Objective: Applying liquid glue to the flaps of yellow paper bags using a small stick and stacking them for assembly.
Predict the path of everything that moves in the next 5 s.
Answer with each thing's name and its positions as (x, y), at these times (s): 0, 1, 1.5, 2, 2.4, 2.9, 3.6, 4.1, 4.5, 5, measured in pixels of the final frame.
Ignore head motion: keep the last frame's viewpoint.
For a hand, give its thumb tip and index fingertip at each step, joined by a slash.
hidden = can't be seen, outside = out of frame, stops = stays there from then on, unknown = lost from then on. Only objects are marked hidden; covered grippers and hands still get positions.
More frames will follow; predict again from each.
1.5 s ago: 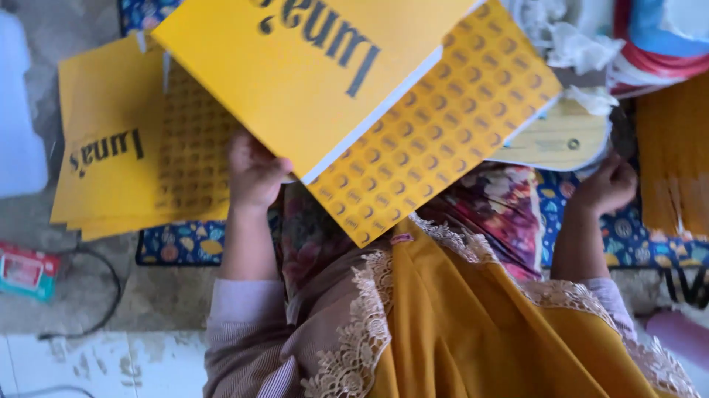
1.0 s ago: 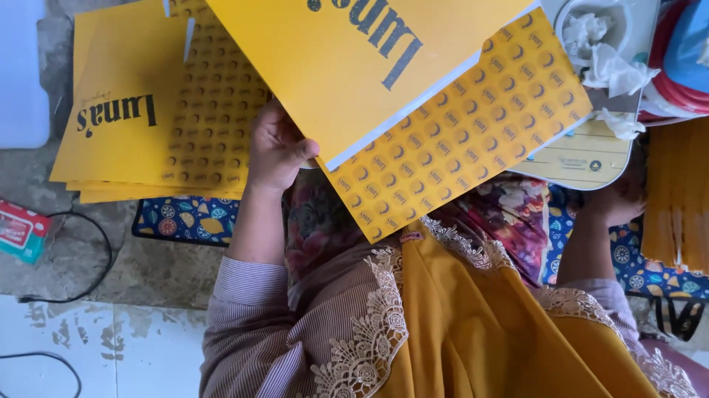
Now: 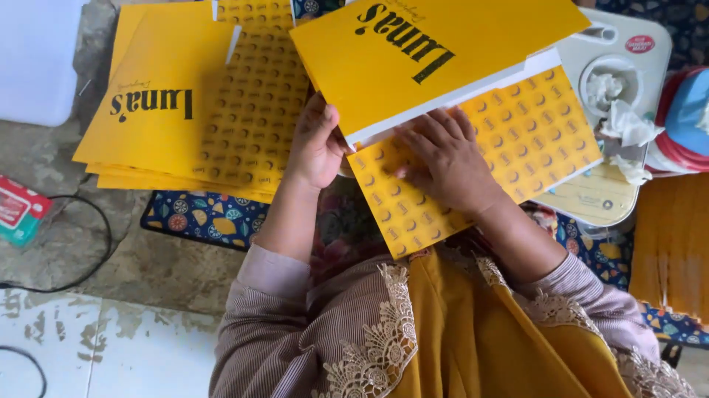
yellow Luna's paper bag: (445, 86) (452, 95) (458, 95) (454, 99) (454, 99) (459, 100) (467, 104) (466, 103) (465, 101) (471, 112)
left hand: (331, 106)/(337, 108) (330, 120)/(339, 97) (368, 143)/(356, 102) (372, 148)/(359, 102) (363, 148)/(360, 106) (355, 143)/(360, 126) (372, 143)/(376, 118) (379, 172)/(366, 114) (384, 165)/(368, 112) (382, 167)/(371, 118)
right hand: (392, 174)/(399, 130) (398, 192)/(398, 174) (399, 178)/(401, 165) (401, 172)/(402, 157) (407, 169)/(404, 155) (408, 165)/(407, 151) (403, 152)/(409, 148) (407, 158)/(409, 141) (415, 158)/(411, 142) (468, 156)/(466, 138)

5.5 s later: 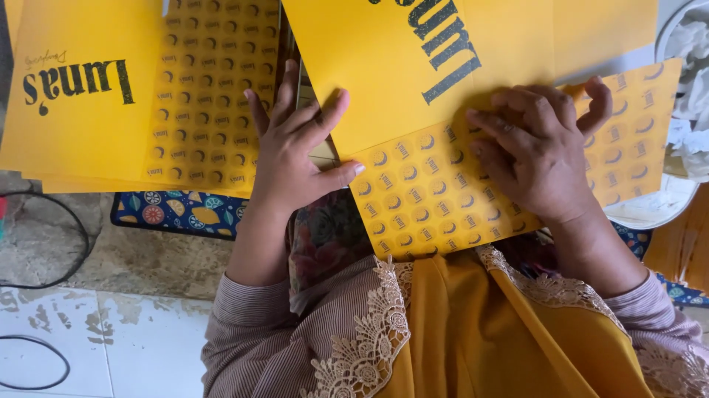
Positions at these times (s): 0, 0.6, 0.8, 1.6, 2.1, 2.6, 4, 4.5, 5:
yellow Luna's paper bag: (483, 81) (481, 81) (479, 82) (476, 81) (475, 80) (477, 82) (467, 87) (476, 85) (478, 81)
left hand: (365, 163)/(346, 95) (365, 159)/(345, 97) (364, 160)/(344, 97) (363, 165)/(342, 91) (371, 161)/(341, 86) (369, 163)/(340, 80) (426, 101)/(442, 65) (326, 105)/(277, 55) (342, 92)/(337, 63)
right hand: (474, 140)/(473, 114) (474, 140)/(470, 113) (473, 140)/(469, 113) (475, 140)/(467, 111) (469, 138)/(464, 111) (472, 137)/(467, 109) (462, 140)/(457, 115) (465, 138)/(462, 112) (455, 139)/(461, 110)

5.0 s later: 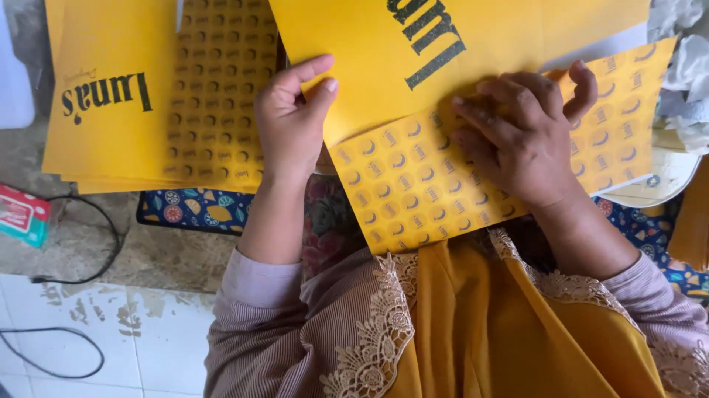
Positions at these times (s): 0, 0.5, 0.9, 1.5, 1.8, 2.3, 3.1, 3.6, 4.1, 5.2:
yellow Luna's paper bag: (469, 65) (469, 67) (471, 71) (485, 70) (482, 65) (483, 71) (485, 78) (489, 80) (482, 80) (478, 74)
left hand: (333, 86)/(327, 58) (344, 136)/(341, 87) (348, 157)/(328, 87) (354, 107)/(355, 71) (348, 111)/(342, 74) (367, 149)/(348, 72) (373, 140)/(342, 60) (371, 153)/(339, 55) (372, 151)/(332, 59) (372, 158)/(333, 58)
right hand: (451, 127)/(454, 97) (456, 130)/(462, 104) (461, 132)/(462, 104) (471, 130)/(484, 104) (480, 120)/(496, 99) (482, 132)/(490, 101) (488, 145)/(496, 108) (488, 143)/(499, 107) (480, 140)/(491, 107) (477, 135)/(487, 100)

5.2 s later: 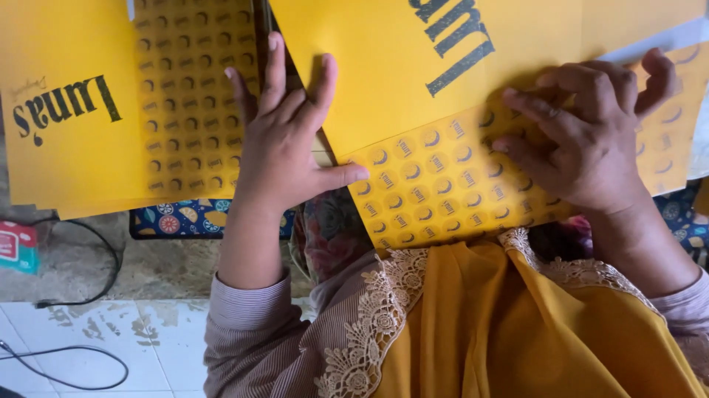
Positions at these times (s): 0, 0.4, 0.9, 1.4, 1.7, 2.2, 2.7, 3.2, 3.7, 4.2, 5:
left hand: (380, 171)/(329, 64) (378, 162)/(331, 62) (374, 173)/(325, 64) (372, 169)/(326, 62) (373, 169)/(328, 62) (375, 171)/(332, 64) (364, 176)/(332, 62) (363, 175)/(332, 60) (370, 172)/(326, 57) (373, 172)/(325, 61) (379, 172)/(324, 60)

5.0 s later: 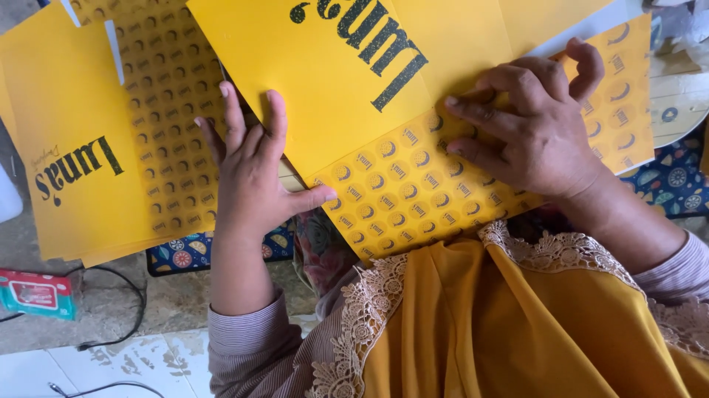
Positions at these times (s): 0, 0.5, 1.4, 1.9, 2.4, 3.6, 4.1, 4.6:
yellow Luna's paper bag: (435, 77) (436, 77) (435, 79) (437, 77) (438, 75) (440, 90) (438, 92) (433, 93)
left hand: (347, 190)/(273, 96) (344, 188)/(274, 95) (344, 186)/(273, 102) (348, 190)/(277, 99) (350, 188)/(281, 98) (355, 165)/(288, 98) (355, 172)/(290, 100) (350, 172)/(292, 98)
right hand: (451, 142)/(448, 101) (452, 142)/(450, 102) (445, 140)/(452, 105) (466, 138)/(465, 102) (467, 139)/(465, 102) (449, 163)/(433, 129) (448, 165)/(436, 133) (397, 185)/(375, 139)

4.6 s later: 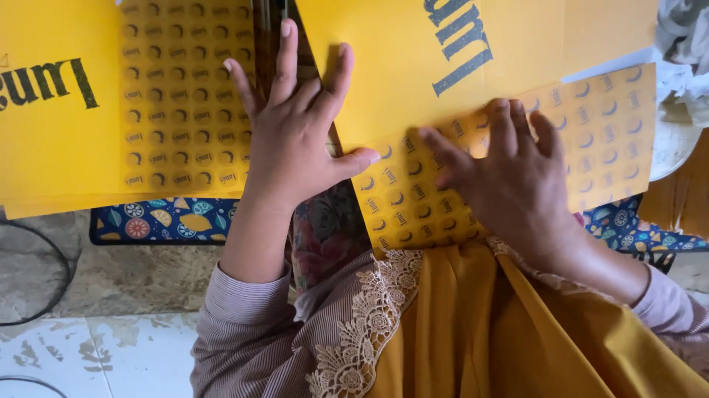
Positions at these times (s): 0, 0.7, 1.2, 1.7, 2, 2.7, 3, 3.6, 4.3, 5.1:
left hand: (380, 145)/(350, 48) (377, 144)/(336, 44) (381, 142)/(333, 46) (382, 141)/(335, 46) (381, 143)/(334, 45) (378, 141)/(338, 48) (387, 146)/(343, 52) (388, 144)/(345, 51) (397, 162)/(347, 52) (386, 157)/(343, 50)
right hand: (430, 164)/(423, 111) (427, 168)/(445, 100) (486, 162)/(509, 109) (487, 158)/(511, 106) (486, 159)/(510, 106) (486, 157)/(509, 105) (481, 166)/(493, 103) (473, 162)/(497, 102) (474, 170)/(495, 102) (478, 163)/(502, 96)

